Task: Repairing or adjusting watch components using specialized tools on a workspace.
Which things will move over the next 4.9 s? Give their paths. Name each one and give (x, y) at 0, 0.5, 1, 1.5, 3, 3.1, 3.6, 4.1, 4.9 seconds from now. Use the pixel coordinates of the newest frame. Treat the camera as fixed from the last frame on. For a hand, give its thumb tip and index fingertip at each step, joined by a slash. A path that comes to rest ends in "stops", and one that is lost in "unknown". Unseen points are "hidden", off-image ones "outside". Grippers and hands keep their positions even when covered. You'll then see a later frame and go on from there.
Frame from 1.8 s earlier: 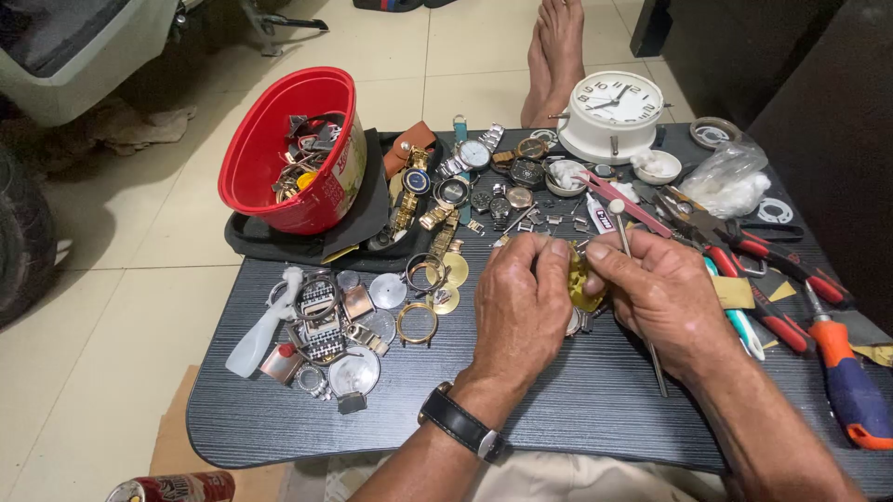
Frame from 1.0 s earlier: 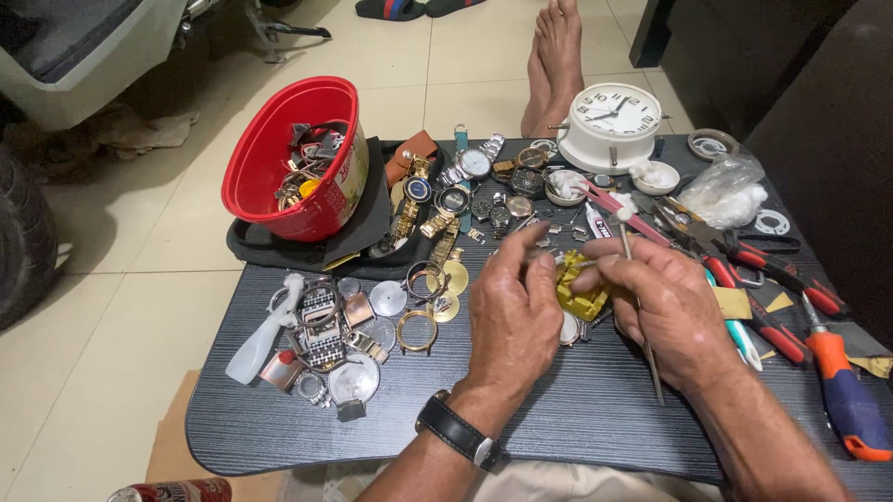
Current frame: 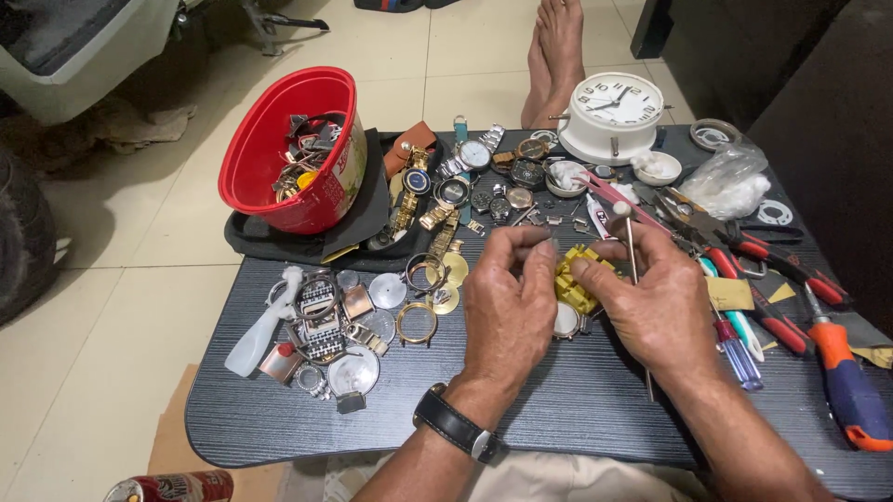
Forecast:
small watchmaker's hammer: (635, 283) (632, 283) (631, 284) (633, 284) (631, 282) (647, 283) (657, 305) (671, 303) (624, 260)
yellow slotted watch band holder block: (579, 279) (578, 280) (579, 283) (585, 282) (578, 280) (580, 275) (580, 275) (580, 275) (573, 241)
small metal watch band link piece: (518, 268) hidden hidden hidden hidden hidden hidden (518, 293) hidden
silver watch with white dial: (567, 319) (567, 319) (567, 319) (567, 319) (567, 319) (567, 319) (567, 319) (567, 319) (523, 243)
left hand: (548, 252)/(548, 241) (557, 253)/(557, 245) (555, 255)/(553, 246) (561, 257)/(570, 254) (558, 268)/(563, 258) (548, 266)/(556, 255) (559, 267)/(562, 256) (550, 294)/(554, 284) (546, 276)/(548, 270)
right hand: (583, 274)/(609, 234) (583, 272)/(610, 237) (583, 275)/(606, 240) (580, 267)/(611, 230) (584, 265)/(611, 234) (596, 256)/(616, 230) (617, 308)/(642, 277) (621, 289)/(649, 249) (587, 271)/(607, 212)

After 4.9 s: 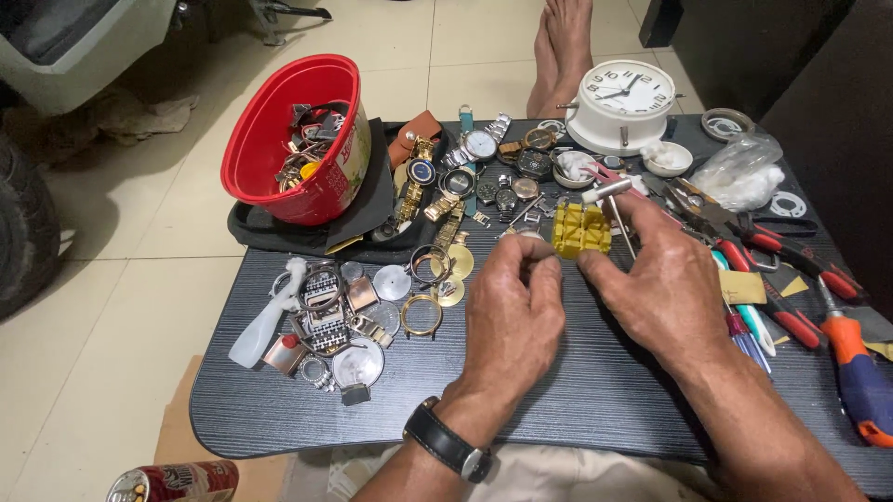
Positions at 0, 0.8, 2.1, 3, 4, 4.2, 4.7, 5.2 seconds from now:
small watchmaker's hammer: (631, 251) (650, 270) (629, 269) (679, 279) (619, 267) (620, 267) stops
yellow slotted watch band holder block: (580, 231) (587, 253) (586, 253) (583, 258) (569, 250) stops
left hand: (551, 267)/(553, 261) (554, 247)/(556, 238) (558, 252)/(565, 244) (556, 250)/(564, 232) (524, 236)/(529, 227) (528, 237)/(534, 230) (533, 236)/(539, 232) (535, 238)/(541, 232)
right hand: (592, 261)/(614, 201) (608, 286)/(630, 211) (574, 287)/(615, 218) (669, 235)/(650, 222) (554, 263)/(587, 250) (556, 267)/(584, 252) (578, 256)/(584, 250) (578, 255)/(582, 250)

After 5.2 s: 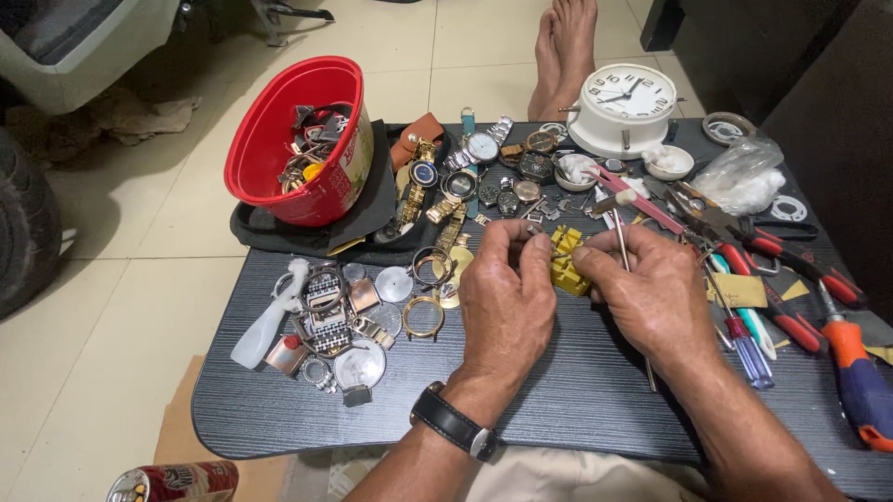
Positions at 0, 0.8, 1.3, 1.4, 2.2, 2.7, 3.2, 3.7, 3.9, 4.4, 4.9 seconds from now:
small watchmaker's hammer: (627, 272) (626, 265) (627, 242) (642, 222) (637, 223) (642, 233) (633, 252) stops
small metal watch band link piece: (534, 230) (555, 228) (568, 228) (569, 228) (569, 227) (564, 229) (562, 226) hidden hidden hidden hidden
left hand: (536, 241)/(542, 235) (557, 237)/(555, 228) (564, 244)/(565, 234) (565, 245)/(566, 235) (563, 244)/(567, 239) (559, 250)/(562, 240) (557, 243)/(558, 234) (551, 240)/(547, 234) (549, 239)/(547, 233) (549, 238)/(549, 234) (553, 240)/(551, 239)
right hand: (579, 259)/(582, 253) (609, 237)/(585, 244) (627, 240)/(626, 215) (637, 226)/(634, 191) (637, 223)/(626, 188) (636, 233)/(640, 217) (622, 251)/(611, 255) stops

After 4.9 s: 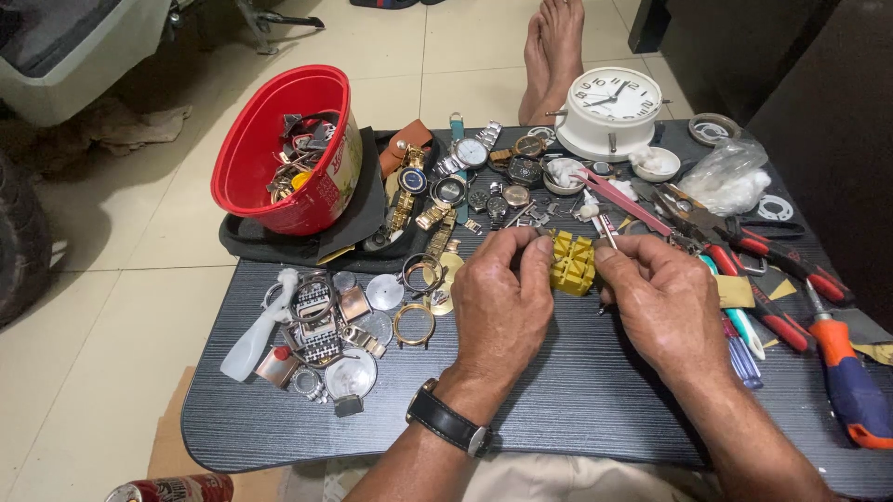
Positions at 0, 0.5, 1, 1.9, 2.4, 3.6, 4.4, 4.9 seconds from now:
small watchmaker's hammer: (618, 258) (619, 257) (619, 257) (617, 270) (613, 271) (623, 278) (611, 274) (633, 275)
small metal watch band link piece: hidden hidden hidden (515, 239) hidden (564, 262) (563, 261) (552, 251)
left hand: (542, 246)/(540, 245) (540, 246)/(538, 239) (538, 244)/(538, 244) (515, 254)/(525, 214) (550, 274)/(547, 269) (546, 255)/(555, 253) (549, 260)/(560, 253) (545, 257)/(553, 244)
right hand: (607, 257)/(598, 259) (606, 256)/(599, 259) (607, 256)/(602, 258) (574, 269)/(594, 253) (579, 271)/(591, 258) (577, 266)/(570, 242) (577, 269)/(572, 254) (590, 263)/(589, 248)

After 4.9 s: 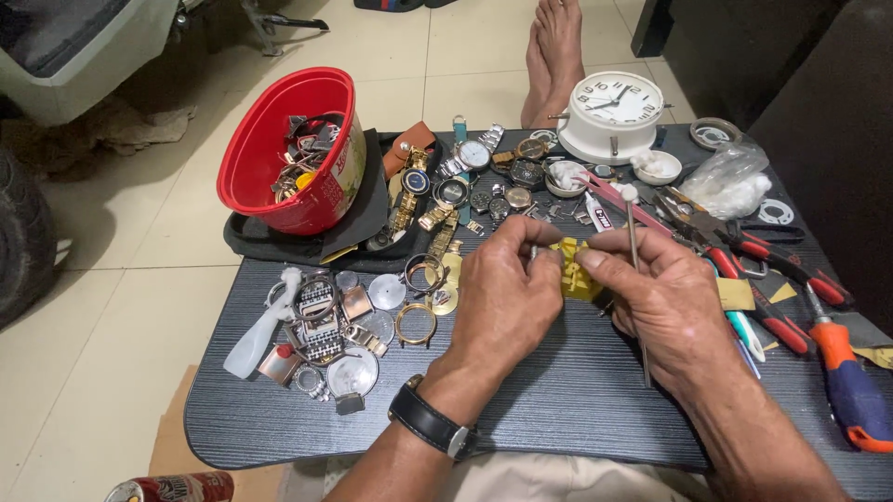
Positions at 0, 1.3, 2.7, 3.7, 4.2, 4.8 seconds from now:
small watchmaker's hammer: (636, 276) (619, 280) stops
small metal watch band link piece: (555, 251) (561, 267) hidden hidden hidden (560, 270)
left hand: (548, 257)/(557, 244) (552, 276)/(555, 268) (543, 276)/(548, 270) (555, 256)/(557, 260) (549, 268)/(558, 268) (551, 279)/(556, 275)
right hand: (593, 264)/(593, 249) (581, 273)/(572, 268) (579, 274)/(576, 256) stops

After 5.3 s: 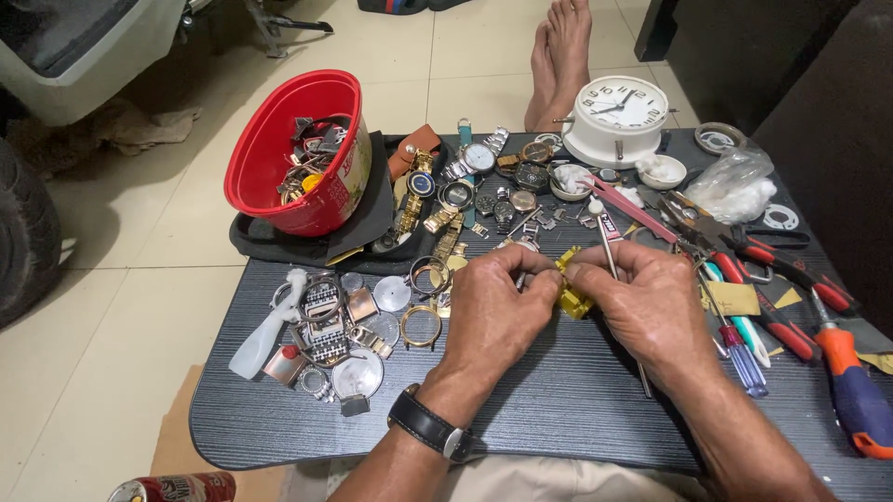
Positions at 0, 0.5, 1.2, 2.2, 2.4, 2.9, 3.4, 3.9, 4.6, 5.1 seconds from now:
small watchmaker's hammer: (617, 282) (619, 279) (616, 281) (611, 284) (611, 283) (620, 285) (626, 299) (624, 313) (644, 274) (625, 296)
small metal watch band link piece: (561, 273) (561, 273) hidden (561, 255) (566, 261) hidden hidden hidden (568, 271) hidden
left hand: (549, 282)/(555, 277) (548, 281)/(554, 274) (542, 255)/(545, 258) (540, 257)/(560, 247) (545, 264)/(568, 255) (544, 265)/(552, 258) (558, 282)/(558, 276) (565, 285)/(556, 287) (561, 284)/(557, 285) (557, 285)/(556, 287)
right hand: (576, 276)/(575, 262) (582, 273)/(578, 260) (578, 275)/(575, 258) (570, 277)/(570, 264) (570, 273)/(570, 262) (601, 254)/(586, 247) (611, 270)/(590, 277) (610, 277)/(585, 293) (634, 274)/(641, 260) (614, 298)/(611, 299)

